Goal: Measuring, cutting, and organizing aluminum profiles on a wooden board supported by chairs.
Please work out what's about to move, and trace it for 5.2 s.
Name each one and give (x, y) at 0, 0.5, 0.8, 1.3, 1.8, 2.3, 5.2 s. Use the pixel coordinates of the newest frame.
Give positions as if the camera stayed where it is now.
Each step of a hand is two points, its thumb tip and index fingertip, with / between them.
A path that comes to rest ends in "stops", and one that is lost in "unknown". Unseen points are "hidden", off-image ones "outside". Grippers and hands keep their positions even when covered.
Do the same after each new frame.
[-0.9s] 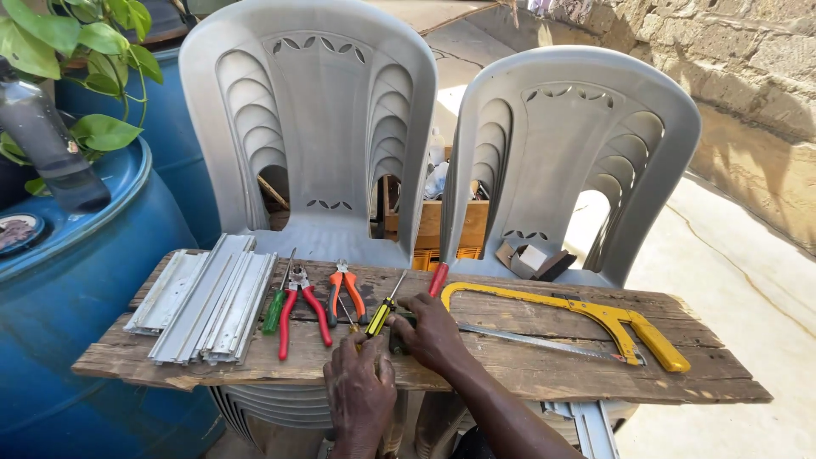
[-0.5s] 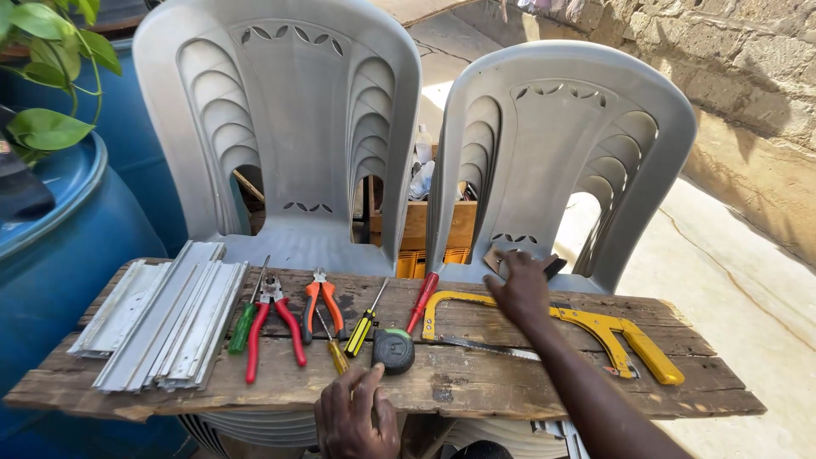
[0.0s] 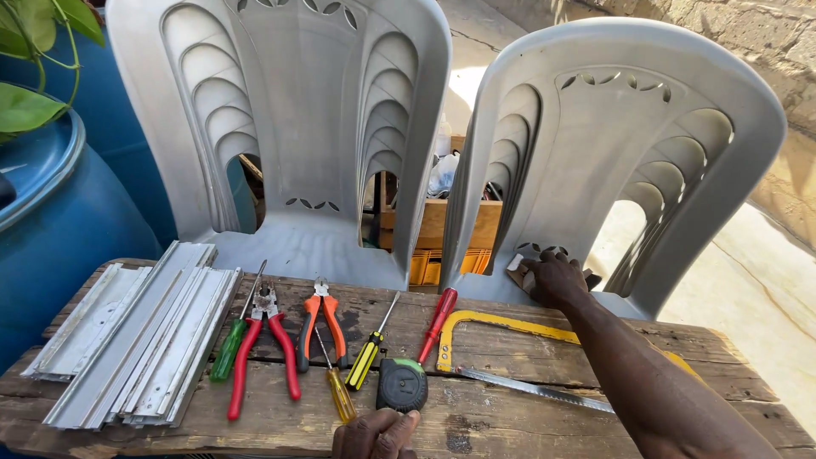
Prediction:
small cardboard box of screws: (525, 272) (532, 270) (534, 273) (545, 270) (447, 396) (413, 372) (363, 307)
left hand: (411, 432)/(415, 415) (403, 439)/(407, 425) (407, 444)/(411, 431) (410, 442)/(416, 428) (440, 422)/(426, 376) (380, 345)/(379, 337) unknown
right hand: (533, 286)/(522, 263) (540, 293)/(539, 263) (536, 294)/(537, 264) (535, 288)/(551, 259) (439, 431)/(461, 390) (421, 440)/(431, 356) (537, 304)/(531, 306)

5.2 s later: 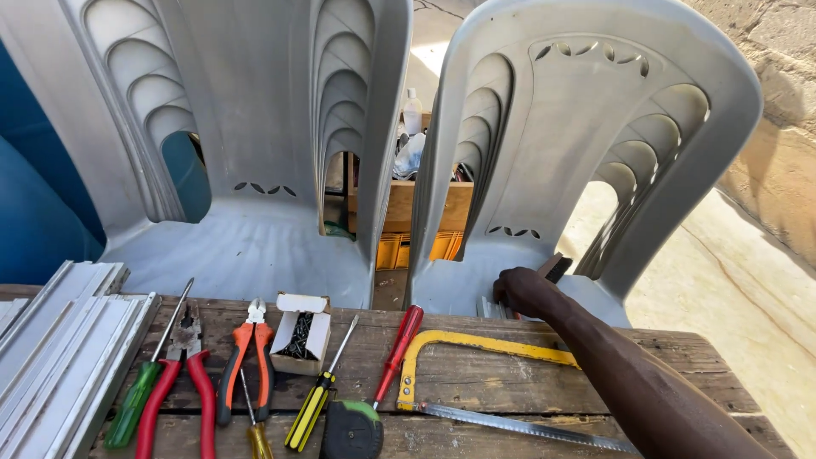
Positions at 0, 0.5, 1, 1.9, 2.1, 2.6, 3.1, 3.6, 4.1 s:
small cardboard box of screws: (301, 337) (301, 337) (301, 337) (301, 337) (301, 337) (294, 318) (294, 318) (298, 312) (293, 311)
right hand: (503, 298)/(497, 300) (495, 291)/(487, 280) (481, 273)/(475, 260) (299, 342)/(297, 327) (300, 324)/(302, 318) (317, 319)/(325, 297) (310, 337)/(304, 296) (318, 336)/(306, 300) (300, 337)/(307, 288)

